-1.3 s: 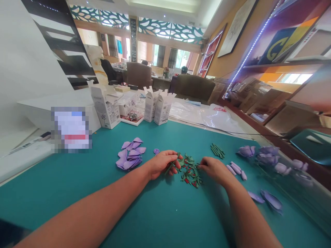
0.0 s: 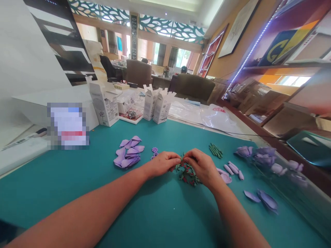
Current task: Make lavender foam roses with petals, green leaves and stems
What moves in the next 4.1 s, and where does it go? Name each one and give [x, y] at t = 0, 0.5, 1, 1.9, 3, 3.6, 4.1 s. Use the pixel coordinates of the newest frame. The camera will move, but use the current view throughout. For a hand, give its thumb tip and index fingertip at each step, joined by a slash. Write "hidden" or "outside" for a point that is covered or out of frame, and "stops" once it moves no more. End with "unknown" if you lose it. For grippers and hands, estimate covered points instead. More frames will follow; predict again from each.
short green stem tube: hidden hidden hidden [218, 150] [192, 151] [190, 156] [189, 157]
left hand: [182, 161]/[182, 167] [183, 161]/[182, 169] [183, 162]/[182, 170] [180, 156]/[180, 164] [181, 158]/[182, 163] [182, 161]/[186, 162] [182, 162]/[186, 161]
right hand: [186, 159]/[185, 162] [186, 160]/[184, 164] [184, 161]/[183, 165] [220, 148]/[218, 149] [192, 155]/[191, 145] [194, 154]/[197, 151] [194, 154]/[198, 152]

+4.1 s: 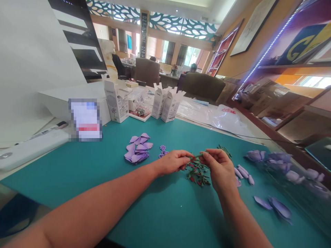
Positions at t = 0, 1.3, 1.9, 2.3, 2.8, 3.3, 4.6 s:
right hand: [204, 153]/[207, 152] [203, 153]/[208, 154] [202, 154]/[206, 154] [206, 152]/[206, 151] [203, 154]/[203, 153] [206, 158]/[204, 156] [200, 167]/[197, 170]

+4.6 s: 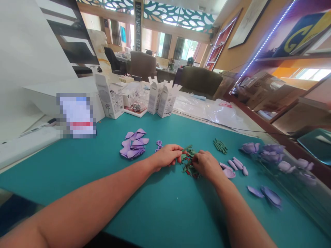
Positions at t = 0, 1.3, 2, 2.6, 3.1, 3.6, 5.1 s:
small green thorn connector: [193, 159] [195, 150] [195, 150] [194, 150] [194, 150] [195, 150] hidden
left hand: [182, 154]/[186, 155] [187, 155]/[188, 161] [186, 155]/[188, 161] [187, 156]/[188, 163] [187, 156]/[188, 163] [187, 155]/[188, 163] [183, 158]/[187, 159]
right hand: [196, 161]/[193, 164] [196, 149]/[197, 150] [196, 149]/[196, 150] [196, 150]/[195, 151] [196, 149]/[195, 149] [195, 148]/[195, 153] [229, 150]/[226, 150]

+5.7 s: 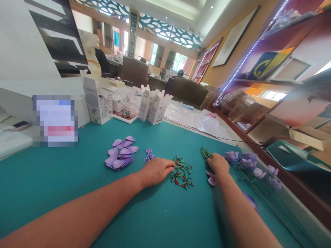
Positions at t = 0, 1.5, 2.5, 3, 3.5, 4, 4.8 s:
short green stem tube: [209, 158] [184, 157] [183, 157] [182, 156] [182, 154] [181, 155] [181, 160]
left hand: [173, 168]/[176, 169] [174, 162]/[175, 167] [175, 162]/[174, 168] [175, 161]/[174, 168] [174, 161]/[175, 165] [173, 160]/[172, 166] [174, 165]/[174, 169]
right hand: [211, 160]/[210, 160] [186, 154]/[191, 155] [185, 155]/[189, 155] [183, 155]/[187, 156] [185, 154]/[185, 154] [185, 156]/[183, 155] [181, 161]/[182, 164]

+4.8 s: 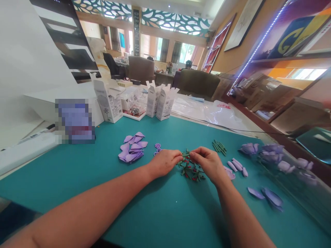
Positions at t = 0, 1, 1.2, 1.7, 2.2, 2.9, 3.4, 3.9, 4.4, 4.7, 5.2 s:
green plastic rose stem with red thorns: [186, 155] [185, 155] [185, 154] [184, 155] [185, 154] [186, 156] [186, 157] [186, 157] [186, 155] [179, 160] [183, 159]
left hand: [183, 158]/[183, 162] [181, 157]/[182, 163] [181, 157]/[182, 163] [181, 158]/[181, 162] [181, 157]/[182, 161] [182, 158]/[182, 161] [182, 159]/[183, 162] [182, 159]/[183, 163] [183, 159]/[184, 165] [181, 153]/[183, 160] [185, 165]/[186, 166]
right hand: [189, 153]/[191, 157] [193, 165]/[188, 167] [192, 166]/[188, 167] [195, 160]/[194, 163] [193, 154]/[192, 153] [194, 155]/[193, 157] [194, 156]/[193, 158] [194, 157]/[193, 160] [192, 153]/[191, 156] [198, 149]/[197, 151] [199, 148]/[198, 150]

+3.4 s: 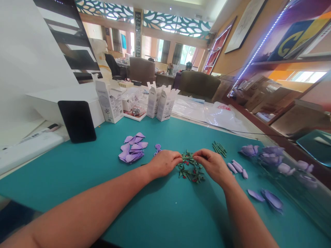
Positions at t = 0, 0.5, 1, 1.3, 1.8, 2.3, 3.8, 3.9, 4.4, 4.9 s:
green plastic rose stem with red thorns: [186, 158] [186, 158] [186, 156] [179, 161] [183, 160] [168, 171] [173, 158] stops
left hand: [182, 159]/[183, 163] [183, 160]/[183, 164] [183, 160]/[184, 166] [182, 154]/[183, 161] [185, 165]/[186, 167] [184, 162]/[186, 165] [177, 159]/[182, 152] stops
right hand: [194, 157]/[193, 159] [194, 158]/[194, 161] [193, 155]/[191, 157] [198, 150]/[198, 152] [199, 149]/[199, 151] [198, 149]/[197, 150] [196, 163]/[193, 164] [197, 162]/[193, 163] [209, 177]/[205, 177] [203, 166]/[202, 167]

